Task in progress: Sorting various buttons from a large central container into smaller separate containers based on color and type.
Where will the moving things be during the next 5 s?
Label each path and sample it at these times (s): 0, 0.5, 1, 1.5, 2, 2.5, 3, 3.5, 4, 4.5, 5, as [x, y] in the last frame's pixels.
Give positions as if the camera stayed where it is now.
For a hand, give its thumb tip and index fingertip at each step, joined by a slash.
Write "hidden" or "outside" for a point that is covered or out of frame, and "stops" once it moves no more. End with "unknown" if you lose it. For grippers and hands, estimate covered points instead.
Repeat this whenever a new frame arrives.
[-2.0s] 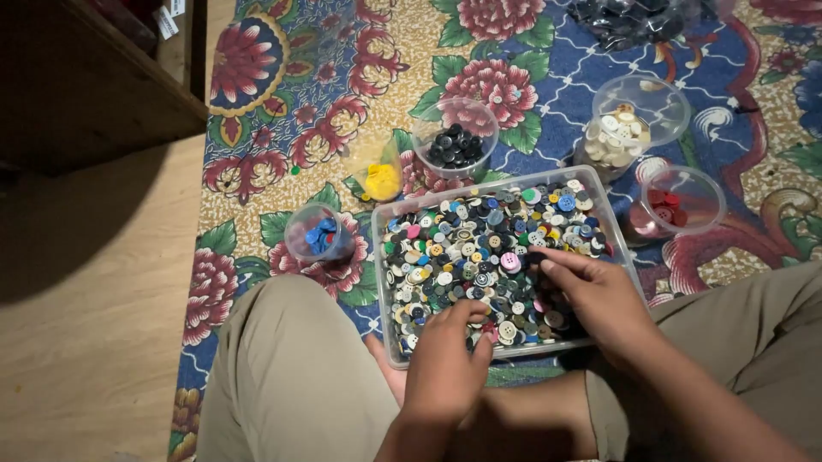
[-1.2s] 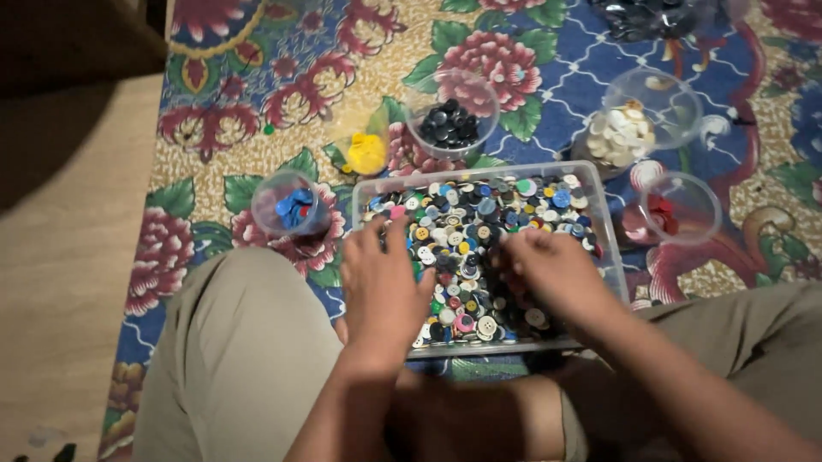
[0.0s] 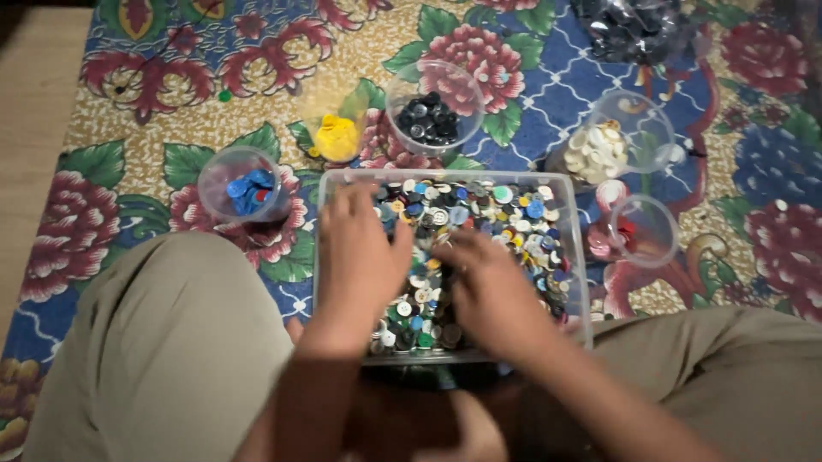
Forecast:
left hand: [400, 218]/[378, 191] [473, 292]/[466, 253] [427, 266]/[362, 222] [512, 272]/[479, 237] [355, 253]/[341, 221] [396, 253]/[375, 214] [457, 270]/[422, 223] [381, 265]/[389, 239] [372, 245]/[375, 245] [381, 281]/[374, 288] [246, 210]/[254, 207]
right hand: [461, 280]/[430, 255] [519, 322]/[497, 310] [504, 320]/[488, 286] [535, 291]/[504, 257] [492, 306]/[472, 288] [495, 314]/[478, 290] [499, 310]/[476, 263] [509, 319]/[484, 271] [485, 290]/[492, 256] [418, 287]/[411, 276] [414, 298]/[406, 290]

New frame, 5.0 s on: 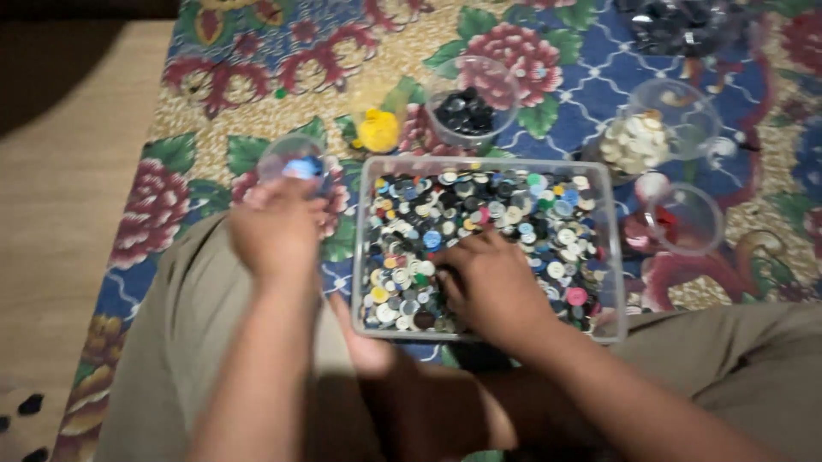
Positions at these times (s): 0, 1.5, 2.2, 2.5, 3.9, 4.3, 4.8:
left hand: [301, 187]/[308, 184] [343, 211]/[334, 206] [306, 202]/[329, 216] [427, 242]/[421, 230] [428, 249]/[434, 229] [472, 289]/[467, 280] [445, 281]/[444, 263]
right hand: [446, 276]/[439, 270] [433, 265]/[427, 260] [474, 247]/[467, 243] [492, 248]/[486, 247] [588, 255]/[557, 223] [509, 315]/[496, 310] [516, 262]/[516, 252]

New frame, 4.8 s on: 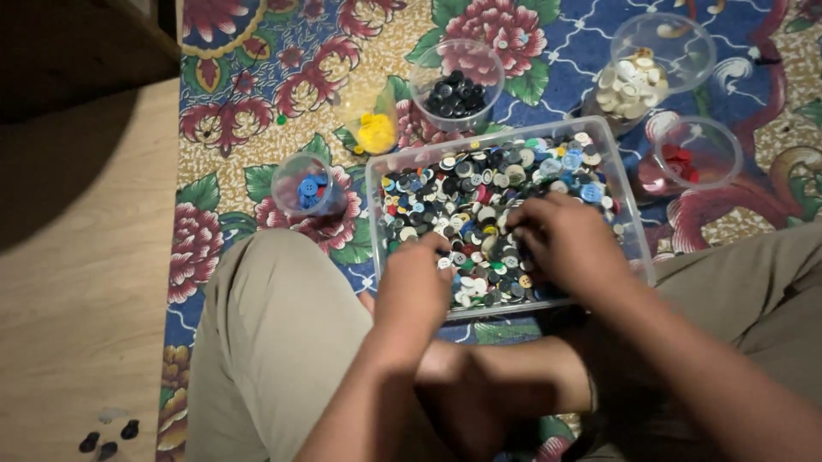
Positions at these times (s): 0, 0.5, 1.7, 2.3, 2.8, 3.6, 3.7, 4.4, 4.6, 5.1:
left hand: [449, 270]/[447, 252] [463, 289]/[468, 290] [393, 248]/[398, 239] [419, 273]/[423, 263] [425, 232]/[403, 208] [475, 233]/[465, 216] [416, 262]/[408, 247] [491, 229]/[459, 213] [538, 209]/[511, 191] [404, 274]/[412, 255]
right hand: [522, 238]/[520, 228] [501, 277]/[485, 272] [471, 296]/[446, 295] [479, 281]/[470, 275] [477, 294]/[477, 287] [535, 277]/[521, 270] [531, 275]/[512, 268] [511, 247]/[500, 231] [549, 233]/[550, 208] [519, 277]/[501, 262]

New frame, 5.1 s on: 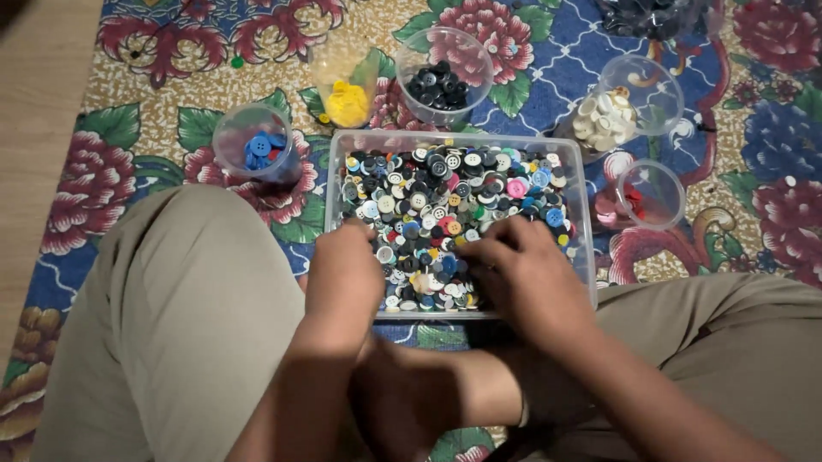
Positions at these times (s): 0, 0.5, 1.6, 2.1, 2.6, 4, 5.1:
bright red button: [438, 232] [438, 229] [394, 241] [489, 231] [519, 237] [635, 200] [635, 200]
left hand: [360, 258]/[369, 240] [439, 241]/[437, 220] [403, 252]/[399, 240] [461, 232]/[467, 226] [516, 241]/[509, 220] [458, 281]/[472, 270] [458, 274]/[464, 231]
right hand: [480, 277]/[465, 260] [473, 258]/[470, 244] [432, 254]/[432, 246] [508, 221]/[485, 214] [548, 227]/[517, 222] [491, 253]/[469, 216] [525, 267]/[484, 241]

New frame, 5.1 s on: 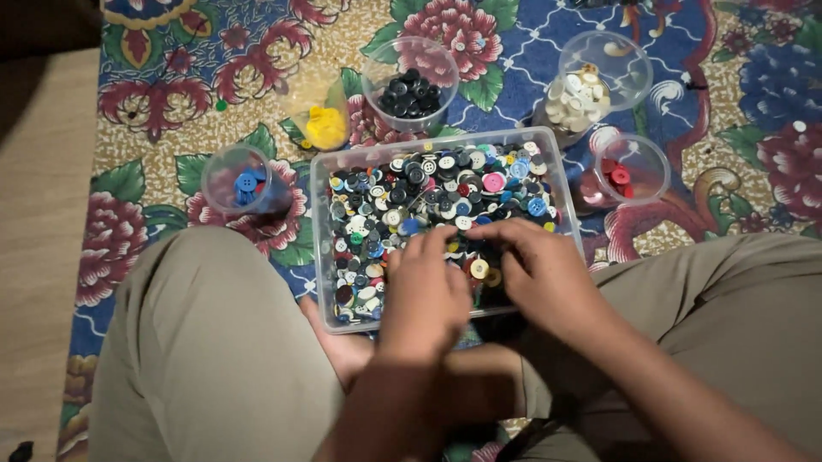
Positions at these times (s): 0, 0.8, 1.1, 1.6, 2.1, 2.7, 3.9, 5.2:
small blue button: hidden [377, 241] [377, 241] [366, 237] [356, 232] [409, 246] hidden hidden
left hand: [448, 275]/[453, 231] [375, 271]/[369, 255] [429, 241]/[406, 235] [351, 262]/[347, 248] [376, 234]/[361, 228] [434, 239]/[432, 221] [430, 243]/[432, 229] [389, 260]/[377, 250]
right hand: [514, 260]/[470, 239] [493, 275]/[462, 259] [496, 268]/[465, 259] [499, 268]/[464, 258] [500, 262]/[466, 254] [444, 227]/[447, 213] [451, 252]/[443, 206] [458, 242]/[455, 222]

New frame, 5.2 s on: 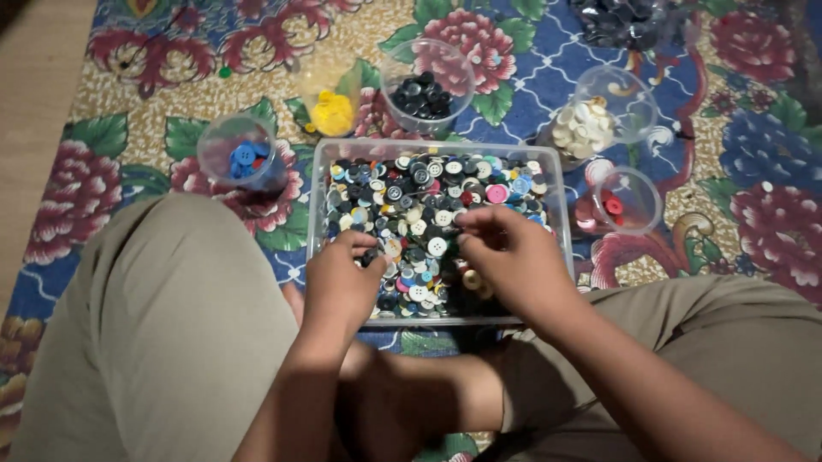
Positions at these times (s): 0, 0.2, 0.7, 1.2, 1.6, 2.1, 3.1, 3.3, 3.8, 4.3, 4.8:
dark red button: hidden hidden [484, 237] [484, 237] [484, 237] [484, 237] hidden hidden [475, 264] hidden hidden
black button: [369, 257] [373, 257] [378, 256] [383, 256] [387, 256] hidden hidden hidden hidden hidden hidden
left hand: [382, 257]/[370, 246] [386, 258]/[372, 247] [386, 256]/[379, 250] [387, 259]/[382, 244] [407, 256]/[389, 245] [437, 273]/[428, 254] [400, 243]/[401, 242] [426, 261]/[431, 255] [446, 296]/[443, 265] [398, 250]/[397, 244] [413, 253]/[406, 246]
right hand: [462, 246]/[459, 226] [488, 247]/[481, 235] [569, 226]/[557, 213] [642, 219]/[661, 202] [493, 261]/[492, 231] [455, 284]/[447, 264] [460, 271]/[458, 253] [446, 268]/[440, 241] [483, 264]/[474, 270] [544, 234]/[521, 247] [656, 214]/[625, 195]

